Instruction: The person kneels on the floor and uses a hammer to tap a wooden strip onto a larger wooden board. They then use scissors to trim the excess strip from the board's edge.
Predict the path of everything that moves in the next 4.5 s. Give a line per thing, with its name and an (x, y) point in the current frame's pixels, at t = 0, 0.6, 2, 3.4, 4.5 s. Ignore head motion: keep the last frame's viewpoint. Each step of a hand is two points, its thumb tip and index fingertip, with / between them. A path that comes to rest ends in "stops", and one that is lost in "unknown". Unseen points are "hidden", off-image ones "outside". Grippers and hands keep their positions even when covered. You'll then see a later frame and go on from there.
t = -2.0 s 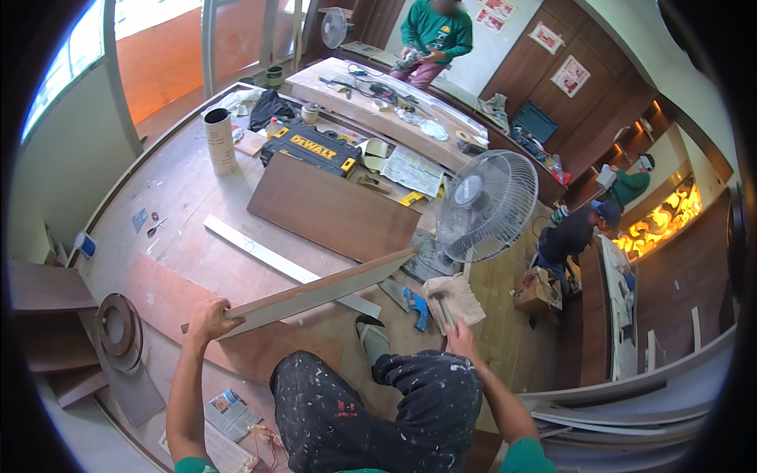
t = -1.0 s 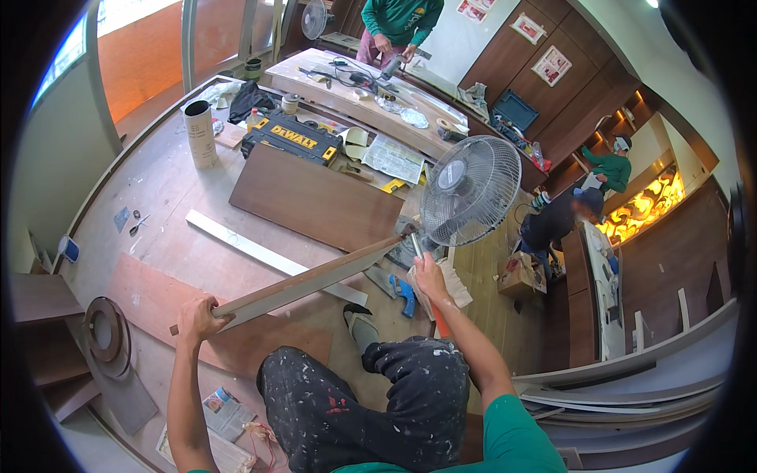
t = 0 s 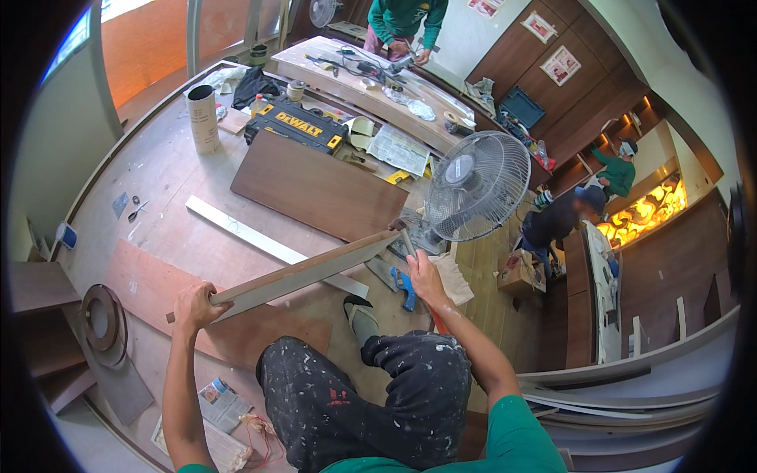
claw hammer with orange handle: (422, 277) (415, 278) (378, 282) (395, 282) (420, 278)
right hand: (410, 258)/(416, 260) (401, 261)/(407, 263) (362, 276)/(367, 272) (380, 273)/(385, 272) (406, 260)/(413, 265)

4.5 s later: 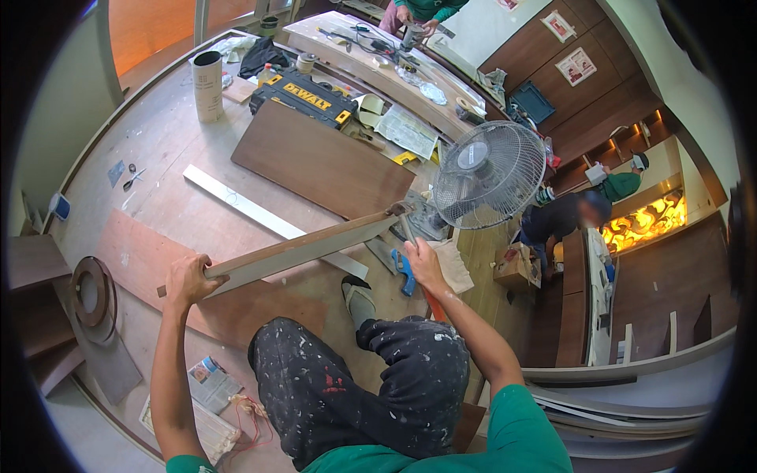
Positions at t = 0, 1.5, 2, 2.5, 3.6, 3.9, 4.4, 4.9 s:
wooden board with brown edge strip: (290, 254) (293, 255) (275, 261) (274, 261) (299, 251) (299, 247) (291, 251) (272, 256)
claw hammer with orange handle: (421, 263) hidden (379, 372) (379, 372) (396, 336) (422, 320) (399, 314) (359, 302)
left hand: (224, 279)/(209, 269) (228, 279)/(210, 270) (172, 293)/(163, 286) (175, 274)/(181, 270) (165, 281)/(171, 277) (166, 278)/(170, 273) (165, 280)/(165, 274) (152, 282)/(149, 278)
right hand: (408, 243)/(414, 249) (352, 266)/(358, 222) (293, 287)/(268, 242) (299, 285)/(276, 246) (390, 350)/(395, 351) (411, 329)/(414, 334) (385, 334)/(387, 336) (367, 328)/(367, 325)

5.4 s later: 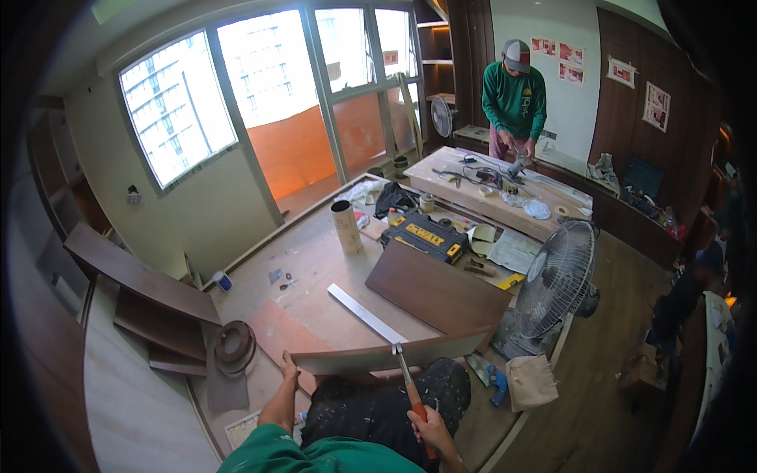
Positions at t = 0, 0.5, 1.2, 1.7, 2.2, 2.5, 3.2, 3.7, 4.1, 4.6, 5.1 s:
wooden board with brown edge strip: (388, 357) (390, 356) (397, 362) (394, 358) (396, 358) (403, 360) (403, 358) (402, 353) stops
claw hammer with orange handle: (413, 393) (409, 402) (343, 381) (308, 372) (313, 373) (331, 378) (401, 397) (398, 393) stops
left hand: (287, 347)/(289, 354) (290, 348)/(303, 349) (295, 362)/(319, 359) (301, 357)/(318, 356) (299, 356)/(315, 356) (304, 358)/(319, 357) (285, 356)/(293, 357) (297, 356)/(290, 350) (298, 355)/(293, 352) (302, 359)/(288, 350) (299, 358)/(286, 347)
right hand: (410, 412)/(414, 418) (409, 419)/(416, 425) (353, 397)/(357, 396) (329, 386)/(329, 368) (329, 386)/(328, 370) (344, 394)/(348, 383) (391, 416)/(400, 415) (387, 412)/(396, 413) stops

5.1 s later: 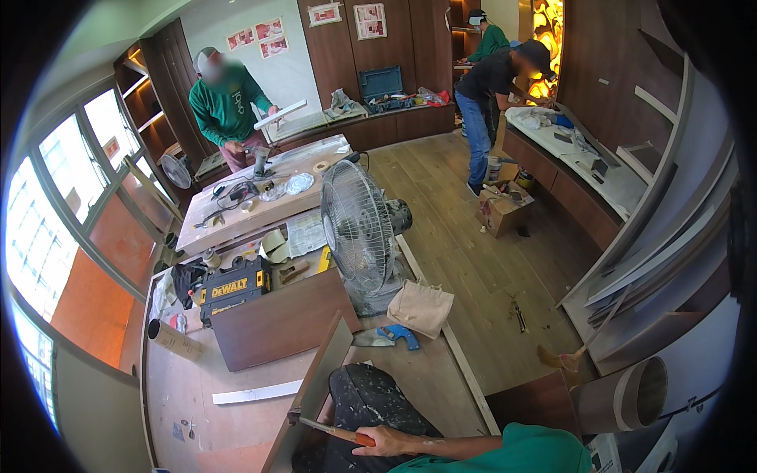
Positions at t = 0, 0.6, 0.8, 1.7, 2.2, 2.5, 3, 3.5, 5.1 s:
wooden board with brown edge strip: (310, 394) (313, 391) (311, 391) (311, 393) (314, 392) (315, 398) (308, 413) stops
claw hammer with orange handle: (342, 434) (344, 434) (342, 435) (342, 433) (343, 433) (334, 436) outside outside (312, 449)
left hand: outside (279, 447)/(269, 447) (284, 436)/(271, 436) outside (274, 472)/(266, 471) (279, 466)/(277, 463) (285, 465)/(276, 465) stops
right hand: (355, 452)/(361, 441) (356, 452)/(365, 441) (355, 452)/(365, 443) (353, 451)/(362, 440) (355, 448)/(364, 439) (349, 445)/(359, 439) outside/(307, 468) outside (322, 453)/(321, 445)

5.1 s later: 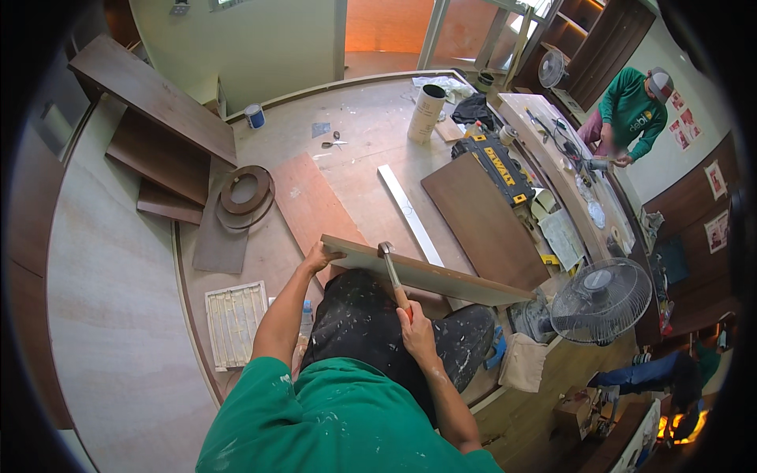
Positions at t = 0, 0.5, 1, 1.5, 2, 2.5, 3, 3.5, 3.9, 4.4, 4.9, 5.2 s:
wooden board with brown edge strip: (423, 276) (425, 272) (424, 273) (425, 273) (426, 272) (427, 273) (424, 274) (422, 271) (420, 271) (439, 277) (444, 276) (436, 275)
claw hammer with orange handle: (400, 296) (417, 297) (424, 303) (445, 312) (453, 314) (453, 315) (447, 315) (454, 314) (456, 314) (470, 321) (472, 323) (486, 328)
left hand: (345, 255)/(342, 246) (344, 250)/(340, 242) (343, 252)/(340, 243) (345, 251)/(341, 242) (343, 251)/(341, 245) (342, 249)/(340, 240) (331, 253)/(326, 233) (325, 242)/(321, 229) (320, 229)/(313, 228) (416, 281)/(420, 248) (430, 293)/(449, 266) (392, 249)/(380, 243)
right hand: (401, 309)/(406, 304) (415, 310)/(420, 306) (422, 316)/(426, 313) (439, 322)/(442, 322) (446, 323)/(448, 325) (447, 324)/(448, 329) (443, 322)/(443, 326) (447, 322)/(443, 328) (447, 324)/(444, 329) (460, 329)/(456, 327) (463, 330)/(460, 326) (472, 337)/(472, 331)

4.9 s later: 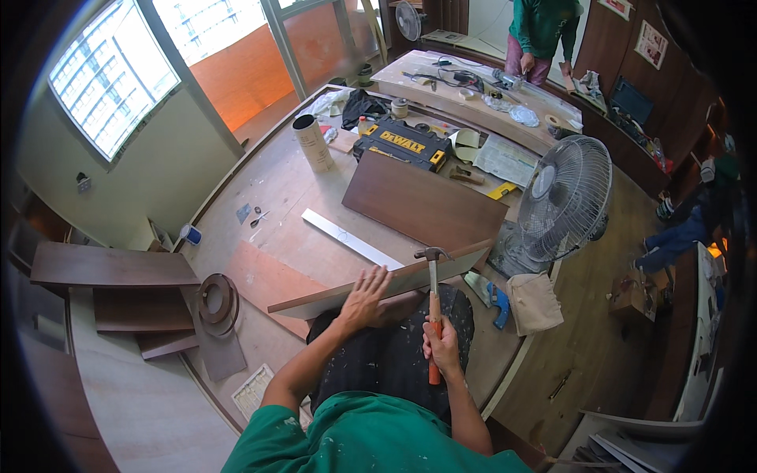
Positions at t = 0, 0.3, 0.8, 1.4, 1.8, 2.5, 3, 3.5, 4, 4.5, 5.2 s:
wooden board with brown edge strip: (390, 283) (389, 284) (387, 285) (390, 285) (396, 280) (381, 277) (397, 267) (401, 268) (416, 271) (398, 278) (393, 275)
claw hammer with orange handle: (434, 311) (443, 311) (423, 321) (409, 326) (419, 332) (418, 331) (417, 322) (419, 327) (427, 332) (410, 356) (419, 353)
left hand: (389, 304)/(388, 271) (333, 287)/(326, 286) (327, 270)/(318, 282) (327, 271)/(320, 282) (316, 270)/(309, 279) (309, 264)/(297, 269) (307, 261)/(294, 267) (313, 265)/(298, 264) (321, 262)/(310, 266) (325, 262)/(319, 271) (328, 266)/(324, 272)
right hand: (426, 324)/(426, 320) (431, 328)/(432, 321) (408, 300)/(409, 292) (397, 304)/(400, 291) (409, 310)/(413, 305) (415, 307)/(414, 313) (417, 308)/(409, 312) (416, 309)/(409, 316) (412, 320)/(408, 327) (401, 323)/(400, 328) (409, 322)/(424, 304)

